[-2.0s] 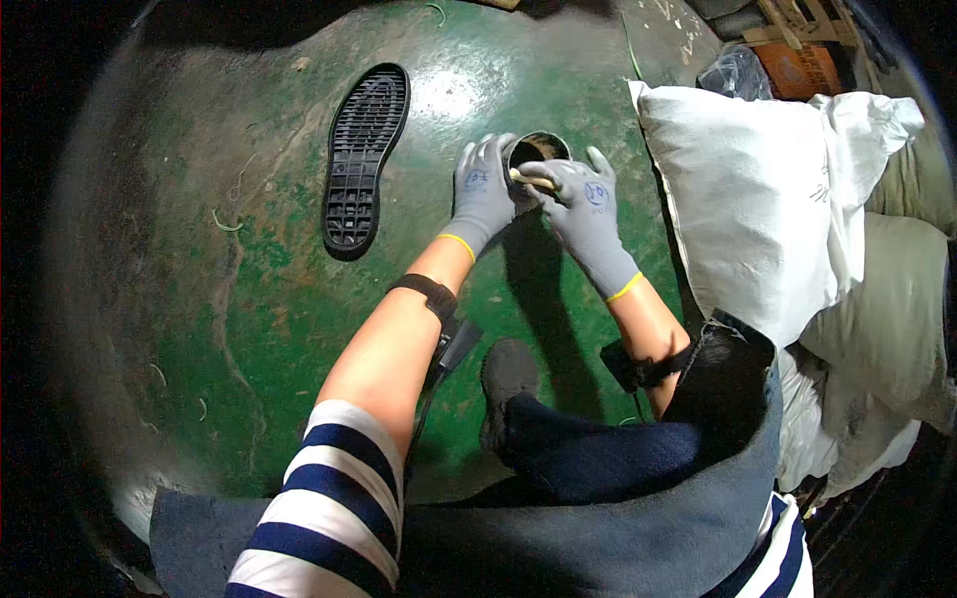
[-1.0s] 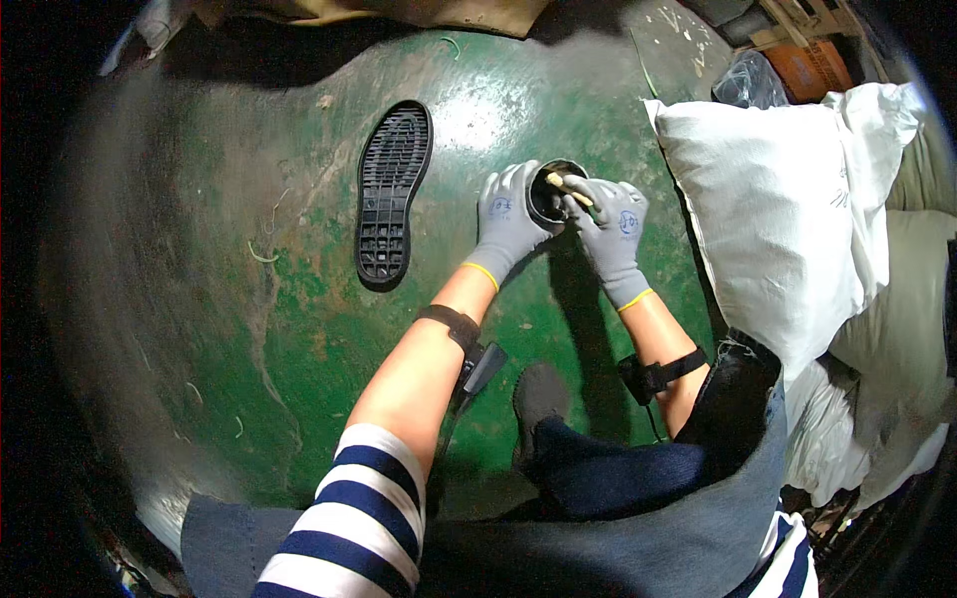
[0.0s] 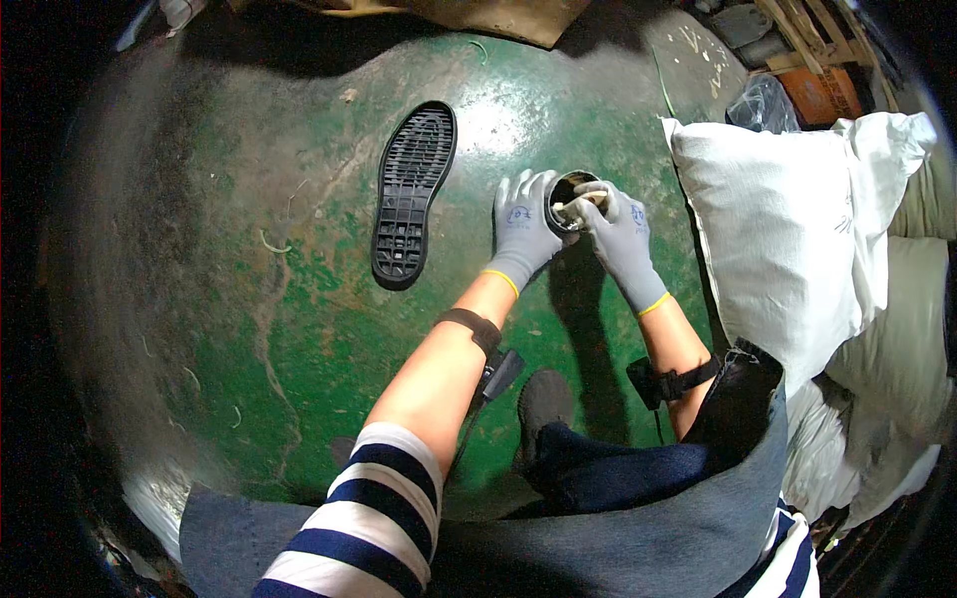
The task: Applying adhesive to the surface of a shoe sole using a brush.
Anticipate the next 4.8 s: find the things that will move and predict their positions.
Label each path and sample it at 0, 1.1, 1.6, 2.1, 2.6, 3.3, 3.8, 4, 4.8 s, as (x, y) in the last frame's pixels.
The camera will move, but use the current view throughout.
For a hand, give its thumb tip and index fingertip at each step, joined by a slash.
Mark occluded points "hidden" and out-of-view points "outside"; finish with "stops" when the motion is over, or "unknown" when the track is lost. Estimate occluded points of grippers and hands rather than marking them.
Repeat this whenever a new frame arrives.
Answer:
wooden-handled brush: (580, 203) (591, 196) (579, 219) (570, 203) (590, 198) (574, 209) (591, 183) (598, 176) (588, 214)
right hand: (581, 202)/(584, 192) (594, 202)/(595, 191) (580, 224)/(581, 208) (574, 210)/(575, 192) (588, 214)/(582, 192) (591, 229)/(573, 202) (584, 194)/(583, 173) (590, 185)/(600, 177) (588, 217)/(590, 201)

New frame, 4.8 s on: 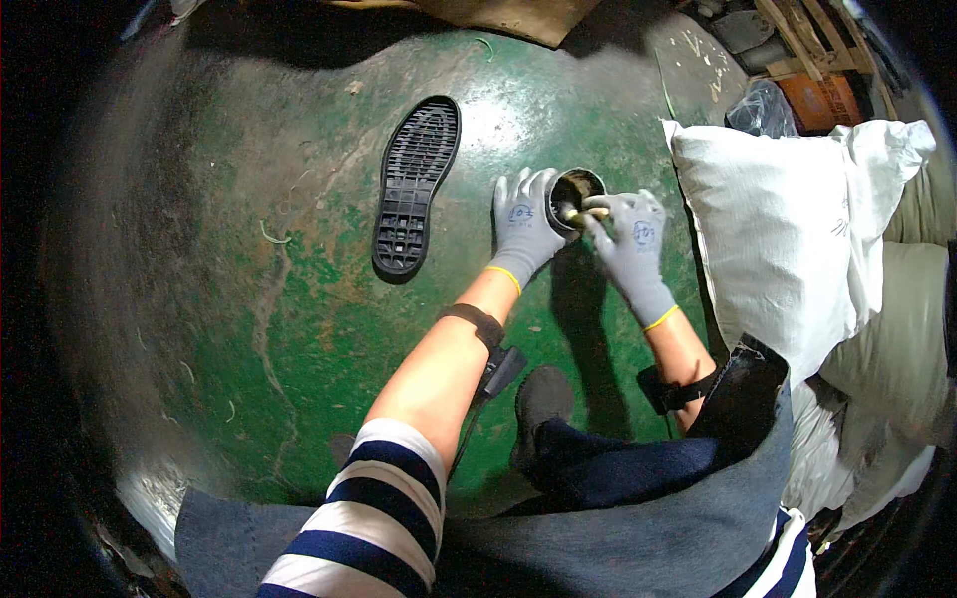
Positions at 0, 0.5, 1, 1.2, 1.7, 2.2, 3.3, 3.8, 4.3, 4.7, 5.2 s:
black rubber shoe sole: (413, 188) (413, 188) (413, 188) (413, 188) (417, 188) (417, 198) (457, 193) (441, 194) stops
wooden-handled brush: (583, 214) (552, 211) (573, 194) (580, 182) (585, 186) (600, 174) (590, 189) (587, 180) (594, 198) (584, 189) (605, 185)
left hand: (570, 228)/(552, 172) (555, 231)/(535, 183) (543, 236)/(531, 181) (494, 223)/(485, 177) (393, 199)/(377, 197) (386, 208)/(414, 200) (420, 201)/(465, 187) (421, 201)/(411, 174) (578, 231)/(542, 161) (577, 211)/(556, 154) (578, 213)/(561, 162)
right hand: (583, 217)/(585, 201) (558, 221)/(562, 204) (567, 207)/(571, 187) (577, 195)/(583, 176) (575, 191)/(582, 182) (592, 181)/(602, 173) (576, 195)/(582, 184) (578, 186)/(587, 176) (585, 201)/(590, 190) (575, 194)/(580, 185) (589, 193)/(601, 185)

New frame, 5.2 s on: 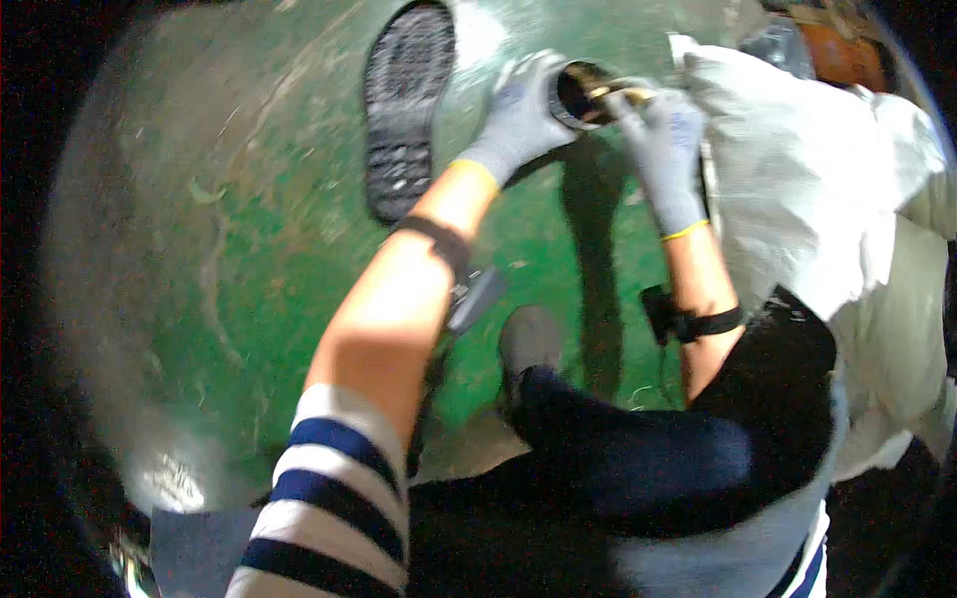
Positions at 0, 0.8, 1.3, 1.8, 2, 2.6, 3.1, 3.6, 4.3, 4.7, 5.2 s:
black rubber shoe sole: (405, 112) (405, 112) (405, 112) (405, 112) (405, 112) (404, 99) (371, 94) (352, 109) (391, 84) (391, 94) (391, 94)
small metal adhesive can: (579, 94) (595, 101) (581, 96) (578, 110) (562, 113) (573, 112) stops
wooden-handled brush: (616, 93) (618, 103) (608, 74) (608, 99) (602, 100) (572, 97) (590, 104) (576, 99) (589, 100) (593, 106) (592, 95)
left hand: (578, 124)/(559, 63) (582, 119)/(573, 60) (566, 130)/(535, 62) (559, 137)/(534, 75) (549, 142)/(522, 76) (384, 130)/(355, 133) (358, 116)/(412, 105) (333, 130)/(427, 116) (401, 104)/(367, 71) (551, 145)/(517, 65) (476, 97)/(479, 65)
right hand: (596, 101)/(610, 93) (606, 105)/(616, 93) (598, 81)/(605, 73) (591, 103)/(601, 96) (587, 102)/(597, 93) (565, 103)/(570, 90) (573, 104)/(582, 94) (567, 103)/(574, 92) (570, 101)/(580, 92) (581, 111)/(589, 102) (582, 100)/(586, 91)

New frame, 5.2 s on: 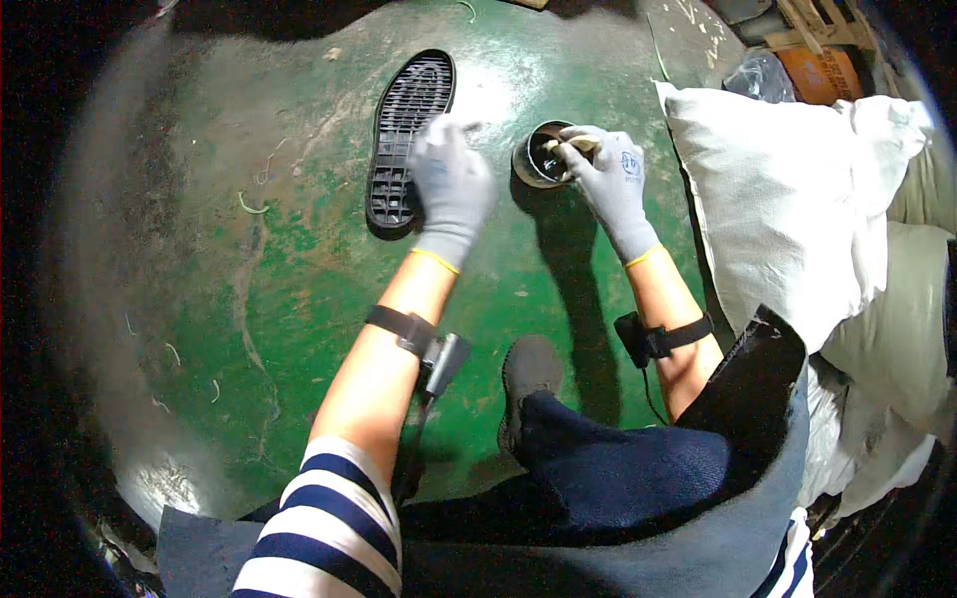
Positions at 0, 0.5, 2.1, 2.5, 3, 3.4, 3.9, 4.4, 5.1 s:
black rubber shoe sole: (404, 142) (401, 145) (493, 130) (488, 141) (457, 125) (439, 108) (396, 81) (422, 102) (352, 113)
wooden-handled brush: (567, 144) (575, 143) (593, 52) (547, 64) (500, 112) (474, 168) (475, 197) (462, 167) (596, 132)
left hand: (469, 150)/(471, 122) (385, 169)/(357, 158) (428, 127)/(504, 126) (434, 126)/(510, 129) (413, 123)/(469, 116) (391, 112)/(448, 96) (341, 95)/(391, 83) (378, 107)/(418, 93) (330, 102)/(388, 82)
right hand: (558, 148)/(561, 140) (575, 143)/(583, 135) (590, 49)/(598, 43) (552, 65)/(556, 59) (502, 110)/(505, 101) (467, 185)/(469, 162) (484, 211)/(482, 202) (453, 170)/(460, 160) (590, 127)/(593, 125)

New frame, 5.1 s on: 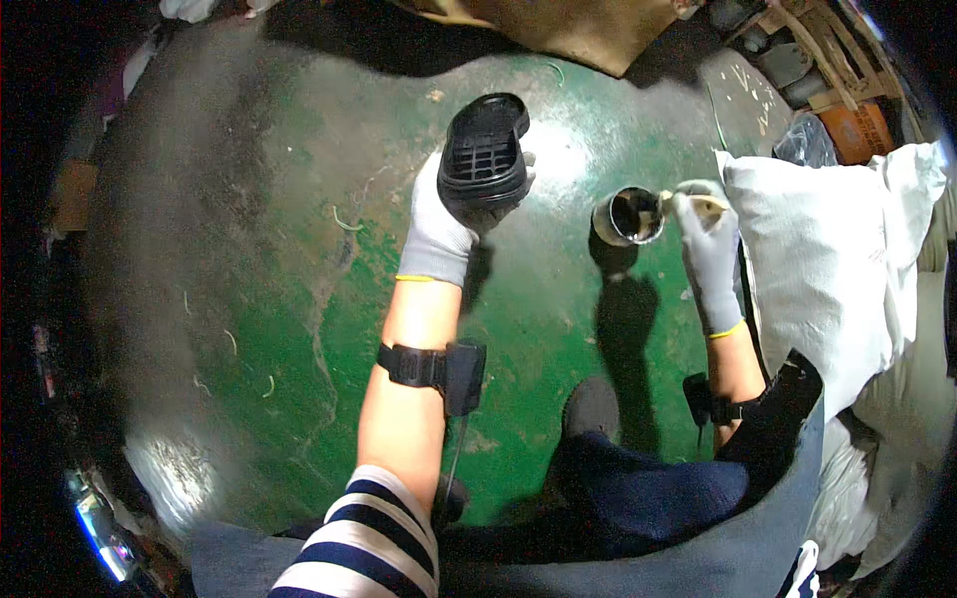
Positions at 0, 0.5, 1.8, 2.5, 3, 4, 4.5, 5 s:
black rubber shoe sole: (484, 154) (472, 150) (609, 188) (606, 191) (607, 210) (586, 216) (577, 214) (566, 193)
wooden-handled brush: (677, 199) (646, 206) (676, 149) (678, 130) (668, 135) (640, 154) (628, 159) (597, 207)
left hand: (456, 140)/(509, 133) (446, 134)/(491, 118) (592, 192)/(596, 175) (582, 192)/(595, 180) (569, 202)/(604, 204) (542, 194)/(605, 212) (535, 193)/(593, 205) (524, 174)/(572, 169)
right hand: (674, 194)/(676, 192) (634, 217)/(640, 211) (672, 145)/(676, 143) (667, 128)/(675, 126) (657, 137)/(660, 128) (642, 161)/(645, 149) (628, 164)/(628, 154) (590, 217)/(594, 201)

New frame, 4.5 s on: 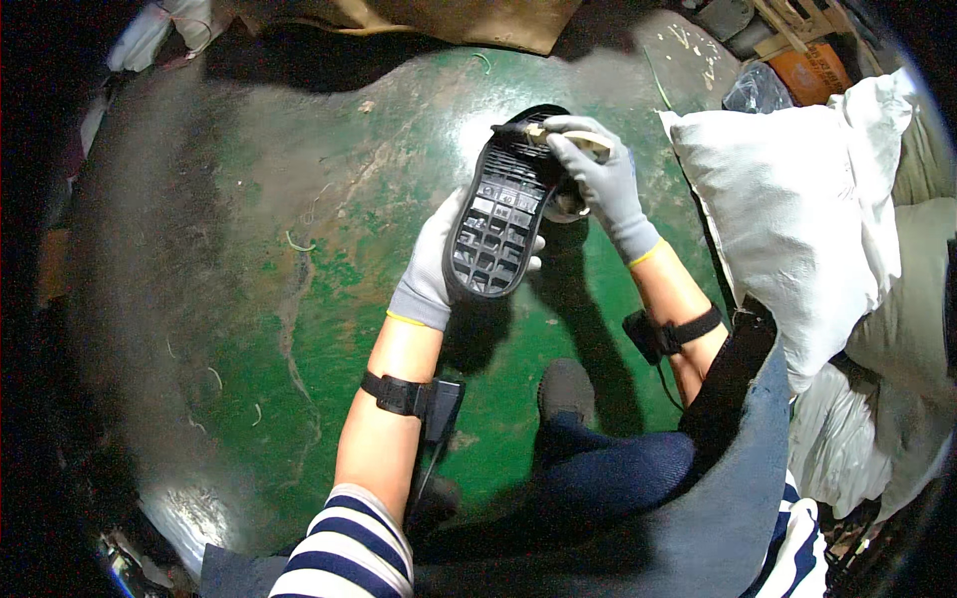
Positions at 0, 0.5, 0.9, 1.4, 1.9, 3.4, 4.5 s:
black rubber shoe sole: (507, 200) (492, 182) (456, 165) (409, 146) (438, 154) (507, 197) (437, 123)
wooden-handled brush: (550, 136) (517, 190) (483, 247) (604, 171) (587, 192) (554, 143) (535, 226)
left hand: (462, 187)/(522, 189) (447, 171)/(493, 157) (412, 170)/(472, 153) (354, 165)/(415, 148) (394, 166)/(451, 142) (462, 184)/(523, 185) (374, 150)/(425, 133)
right hand: (550, 140)/(549, 131) (512, 202)/(514, 186) (487, 262)/(482, 243) (594, 168)/(597, 162) (576, 193)/(581, 187) (558, 139)/(556, 133) (534, 233)/(533, 218)

